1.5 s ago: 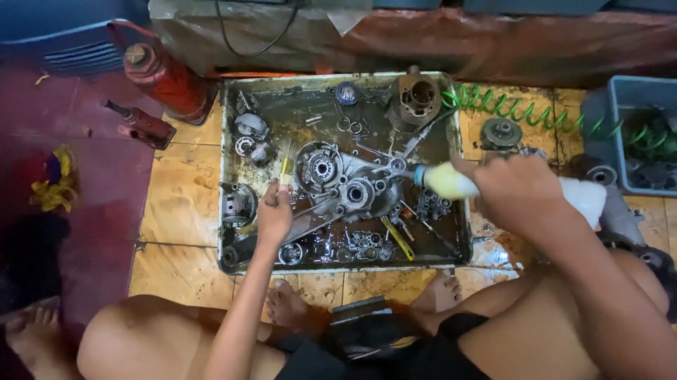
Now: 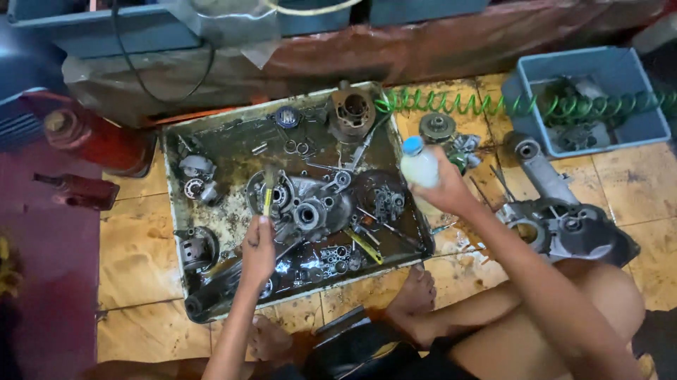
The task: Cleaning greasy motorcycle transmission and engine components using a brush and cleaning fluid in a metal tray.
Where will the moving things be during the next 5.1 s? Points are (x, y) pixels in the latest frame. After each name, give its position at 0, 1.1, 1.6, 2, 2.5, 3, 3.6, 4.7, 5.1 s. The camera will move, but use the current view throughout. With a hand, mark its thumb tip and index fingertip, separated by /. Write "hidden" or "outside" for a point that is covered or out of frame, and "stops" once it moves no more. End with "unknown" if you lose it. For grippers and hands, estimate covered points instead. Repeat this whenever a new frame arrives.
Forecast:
white plastic bottle with blue cap: (421, 169) (400, 145) stops
yellow and black cleaning brush: (268, 201) (355, 245) (376, 198) (370, 201) (370, 204) (372, 202) (377, 193) (370, 202) (373, 183)
left hand: (262, 219)/(277, 228) (348, 262)/(359, 269) (298, 237)/(294, 225) (282, 232)/(286, 228) (305, 233)/(299, 210) (308, 237)/(310, 217) stops
right hand: (406, 189)/(419, 154) (356, 280)/(346, 262) (378, 204)/(375, 205) (371, 208)/(363, 202) (370, 210)/(362, 208) (369, 208)/(364, 206) (378, 197)/(373, 193) (373, 198)/(367, 201) (366, 188)/(359, 186)

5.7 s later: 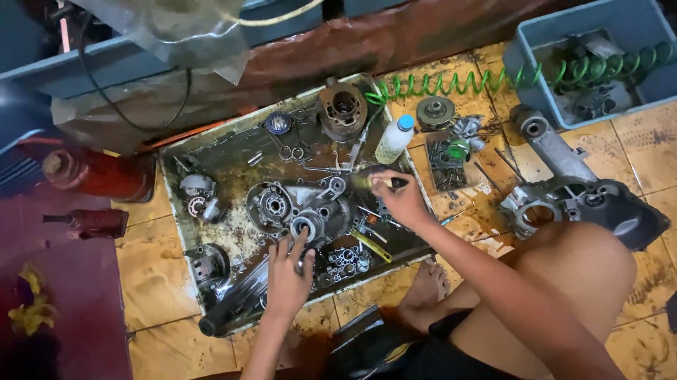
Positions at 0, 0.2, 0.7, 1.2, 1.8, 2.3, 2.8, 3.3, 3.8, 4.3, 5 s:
yellow and black cleaning brush: (377, 180) (380, 184) (378, 191) (377, 195) (377, 194) (367, 207) (362, 213) (368, 220) (358, 257) (366, 227) (348, 261)
right hand: (375, 181)/(368, 179) (377, 187)/(371, 187) (373, 194)/(366, 194) (375, 199)/(369, 197) (374, 196)/(370, 192) (363, 211)/(361, 213) (361, 217)/(351, 214) (366, 227)/(363, 230) (386, 273)/(356, 266) (380, 248)/(368, 234) (365, 265)/(344, 264)

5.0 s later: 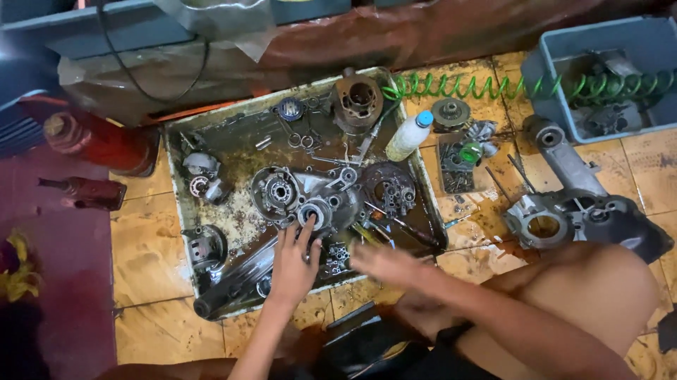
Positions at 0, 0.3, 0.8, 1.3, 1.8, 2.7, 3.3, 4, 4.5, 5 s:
yellow and black cleaning brush: (351, 253) (352, 260) (358, 247) (356, 246) (362, 245) (360, 235) (357, 246) (337, 259) (333, 256) (353, 233)
long aluminium transmission casing: (292, 218) (293, 217) (292, 219) (293, 220) (295, 218) (294, 219) (298, 221) stops
left hand: (317, 240)/(314, 216) (318, 240)/(315, 215) (317, 242)/(313, 216) (309, 244)/(313, 215) (313, 246)/(315, 214) (331, 243)/(334, 232) (315, 251)/(322, 242) (284, 252)/(260, 237) (293, 256)/(268, 237) (301, 253)/(266, 237)
right hand: (368, 260)/(347, 256) (362, 270)/(348, 267) (370, 254)/(353, 251) (361, 263)/(359, 258) (375, 260)/(360, 255) (366, 246)/(362, 246) (355, 259)/(359, 255) (345, 272)/(337, 267) (346, 272)/(334, 265) (378, 249)/(352, 239)

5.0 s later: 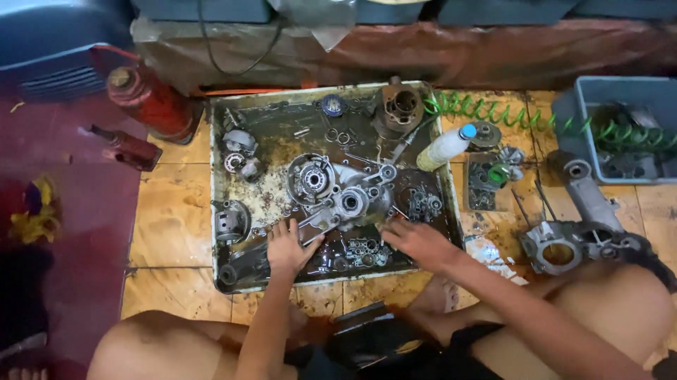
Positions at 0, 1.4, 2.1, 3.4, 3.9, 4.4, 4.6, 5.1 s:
yellow and black cleaning brush: (383, 228) (338, 189) (323, 184) (324, 194) (327, 199) (306, 205) (298, 206) (311, 213)
right hand: (405, 248)/(382, 233) (328, 201)/(337, 207) (316, 199)/(320, 195) (315, 200)/(322, 201) (317, 211)/(321, 204) (307, 219)/(321, 223) (313, 217)/(305, 209) (315, 225)/(321, 218)

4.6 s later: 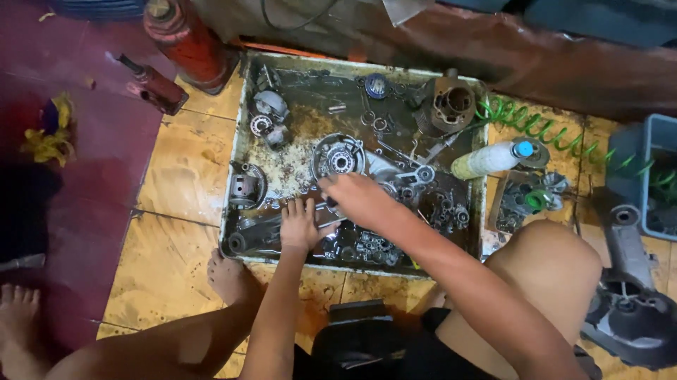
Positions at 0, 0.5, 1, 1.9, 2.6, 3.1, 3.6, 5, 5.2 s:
yellow and black cleaning brush: (326, 190) (338, 200) (332, 231) (325, 240) (324, 250) (311, 251) (381, 237) (368, 242) (399, 240)
long aluminium transmission casing: (349, 197) (349, 198) (353, 197) (350, 202) (354, 202) (352, 202) (375, 205) (369, 201) (376, 199)
left hand: (340, 228)/(309, 208) (339, 229)/(308, 208) (318, 237)/(309, 202) (247, 242)/(241, 231) (232, 258)/(233, 246) (250, 256)/(237, 251) (276, 240)/(263, 232) (259, 249)/(270, 218) (270, 255)/(275, 222)
right hand: (339, 206)/(332, 195) (339, 214)/(347, 208) (339, 260)/(332, 243) (315, 242)/(310, 240) (318, 256)/(316, 253) (302, 260)/(301, 258) (383, 238)/(374, 233) (364, 242)/(362, 252) (397, 249)/(393, 253)

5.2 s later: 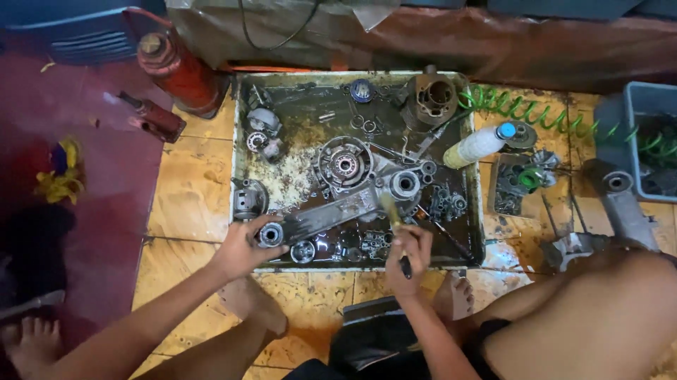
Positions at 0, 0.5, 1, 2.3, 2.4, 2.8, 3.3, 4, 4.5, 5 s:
yellow and black cleaning brush: (397, 228) (445, 184) (419, 179) (412, 171) (400, 175) (389, 173) (398, 171) (401, 173) (403, 174) (378, 175)
long aluminium transmission casing: (370, 192) (369, 190) (358, 190) (353, 193) (343, 199) (334, 199) (341, 193) (341, 200) (343, 201) (323, 214)
left hand: (276, 259)/(278, 227) (287, 241)/(286, 221) (282, 254)/(276, 207) (279, 243)/(274, 251) (270, 253)/(264, 263) (263, 261)/(260, 272) (271, 250)/(266, 263) (241, 230)/(246, 248) (252, 250)/(249, 259) (227, 222)/(240, 248)
right hand: (396, 236)/(393, 241) (443, 174)/(441, 176) (414, 169)/(411, 181) (408, 170)/(403, 177) (396, 174)/(391, 181) (381, 165)/(385, 176) (393, 163)/(390, 175) (397, 168)/(399, 178) (399, 171)/(399, 181) (373, 172)/(376, 174)

